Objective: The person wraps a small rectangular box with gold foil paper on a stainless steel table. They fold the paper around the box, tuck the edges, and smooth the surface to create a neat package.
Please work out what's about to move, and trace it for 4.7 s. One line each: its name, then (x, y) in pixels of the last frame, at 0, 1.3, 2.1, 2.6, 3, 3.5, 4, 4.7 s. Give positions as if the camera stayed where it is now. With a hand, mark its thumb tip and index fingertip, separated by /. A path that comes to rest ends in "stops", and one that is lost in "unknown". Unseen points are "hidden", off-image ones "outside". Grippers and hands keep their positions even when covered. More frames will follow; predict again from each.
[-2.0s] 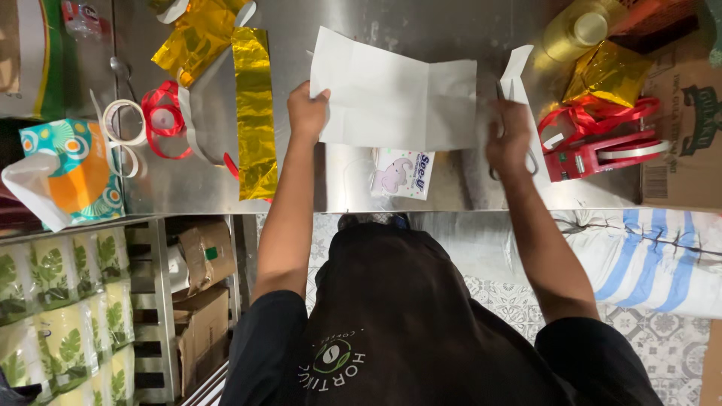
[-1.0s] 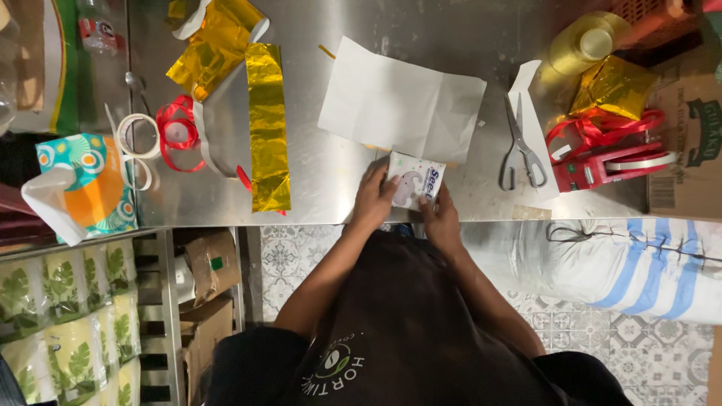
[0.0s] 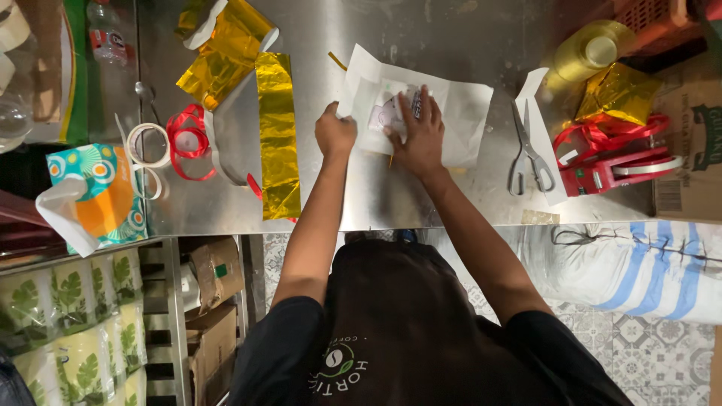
gold foil wrapping sheet with white backing: (415, 111) (415, 156) (416, 152) (412, 149) (413, 148) (415, 146) (413, 143) (399, 141)
small white See-U box with elephant print: (398, 109) (401, 149) (409, 148) (412, 146) (413, 145) (416, 145) (411, 139) (411, 139)
left hand: (347, 116)/(335, 101) (367, 165)/(364, 164) (396, 174)/(396, 164) (399, 166)/(389, 131) (405, 165)/(391, 133) (393, 156)/(399, 132) (395, 154)/(397, 130) (407, 147)/(396, 127)
right hand: (390, 132)/(404, 95) (400, 181)/(400, 150) (409, 172)/(404, 153) (413, 164)/(427, 134) (416, 161)/(431, 134) (427, 153)/(431, 134) (465, 150)/(495, 139) (418, 155)/(421, 157)

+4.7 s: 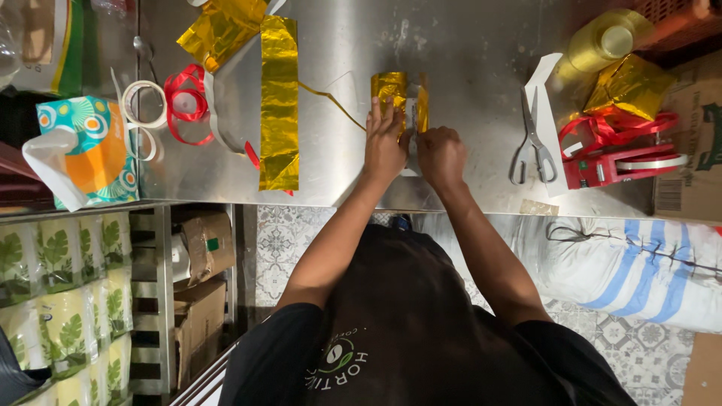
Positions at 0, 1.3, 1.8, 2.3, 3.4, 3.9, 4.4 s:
gold foil wrapping sheet with white backing: (402, 122) (406, 119) (402, 122) (409, 127) (408, 128) (406, 138) (404, 136)
left hand: (409, 129)/(399, 108) (411, 123)/(402, 131) (408, 122)/(402, 129) (409, 130)/(403, 134) (408, 135)/(405, 134) (403, 145)/(405, 143) (403, 148)/(405, 145)
right hand: (421, 137)/(423, 139) (423, 167)/(436, 165) (427, 169)/(430, 171) (430, 147)/(432, 129) (431, 107)/(422, 96) (428, 133)/(422, 125) (426, 142)/(427, 135)

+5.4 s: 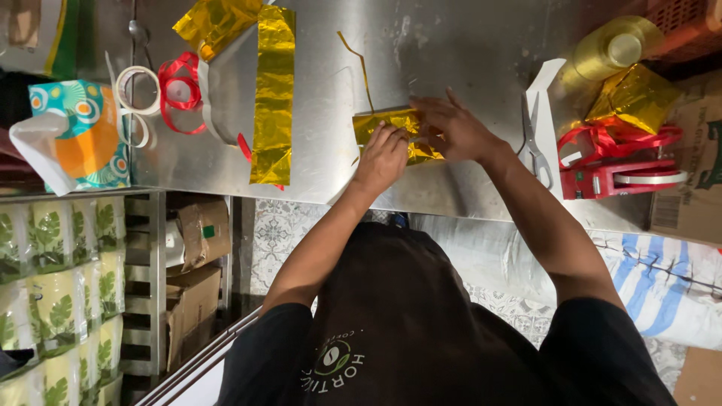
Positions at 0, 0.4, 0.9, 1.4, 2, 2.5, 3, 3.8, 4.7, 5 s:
right hand: (424, 142)/(428, 134) (426, 136)/(429, 130) (426, 139)/(428, 131) (430, 135)/(433, 131) (430, 131)/(434, 127) (427, 138)/(432, 132) (426, 137)/(429, 133) (432, 132)/(432, 127) (469, 125)/(463, 127) (448, 136)/(452, 140)

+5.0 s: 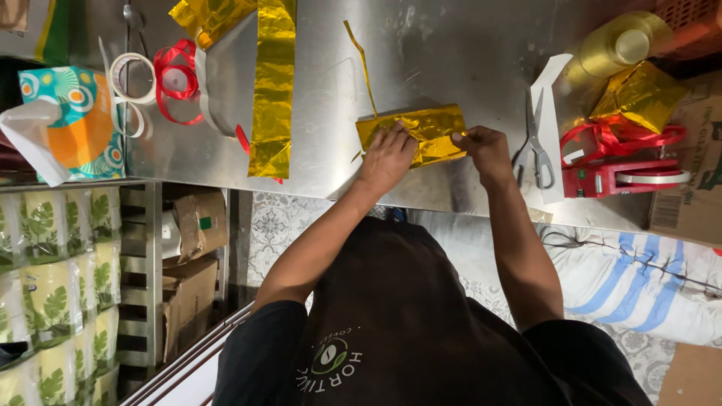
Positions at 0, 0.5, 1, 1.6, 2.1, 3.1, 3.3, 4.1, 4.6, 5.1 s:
left hand: (408, 148)/(410, 140) (407, 148)/(410, 142) (410, 148)/(412, 141) (416, 142)/(414, 141) (416, 144)/(414, 142) (414, 140)/(410, 116) (410, 137)/(408, 106) (385, 129)/(370, 126) (379, 156)/(356, 124) (375, 158)/(380, 151)
right hand: (456, 136)/(459, 140) (460, 132)/(460, 132) (464, 125)/(462, 132) (468, 125)/(466, 134) (467, 124)/(467, 133) (466, 123)/(466, 133) (465, 124)/(465, 133) (415, 166)/(409, 146) (398, 155)/(399, 151) (391, 162)/(394, 155)

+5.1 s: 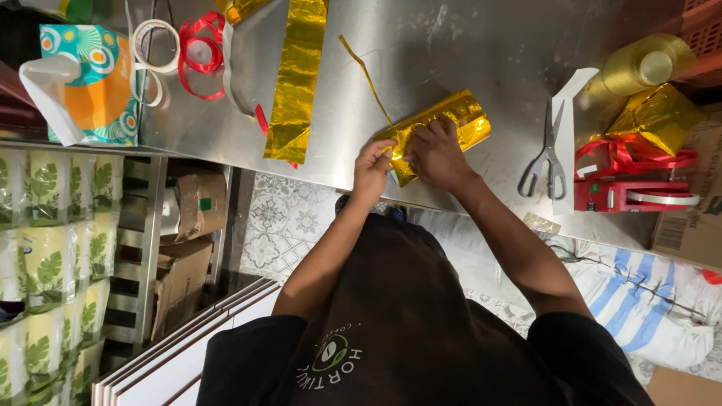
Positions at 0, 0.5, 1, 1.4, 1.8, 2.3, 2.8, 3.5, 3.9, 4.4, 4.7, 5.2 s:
left hand: (390, 153)/(396, 146) (402, 157)/(397, 148) (402, 150)/(399, 142) (400, 151)/(398, 141) (401, 148)/(399, 141) (403, 136)/(394, 131) (405, 138)/(406, 131) (407, 149)/(404, 139) (414, 171)/(429, 121) (417, 165)/(424, 135) (416, 162)/(425, 138) (416, 158)/(431, 141)
right hand: (408, 158)/(412, 151) (407, 155)/(410, 151) (429, 178)/(424, 162) (427, 174)/(423, 154) (427, 174)/(426, 149) (425, 174)/(428, 147) (425, 173)/(429, 148) (426, 175)/(426, 139) (422, 173)/(427, 141) (444, 161)/(455, 132) (446, 154)/(446, 138) (447, 145)/(446, 143)

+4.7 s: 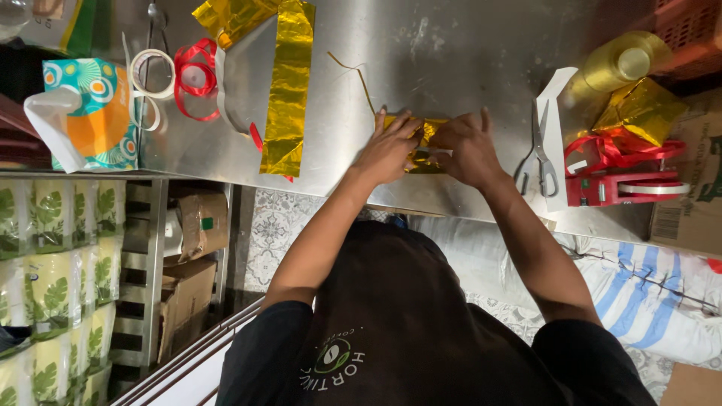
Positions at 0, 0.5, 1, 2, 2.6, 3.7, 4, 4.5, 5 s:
left hand: (408, 168)/(416, 144) (408, 164)/(422, 146) (416, 151)/(417, 150) (415, 155)/(420, 132) (403, 140)/(392, 112) (392, 135)/(385, 123) (402, 140)/(391, 135) (417, 155)/(411, 134) (416, 154)/(401, 128)

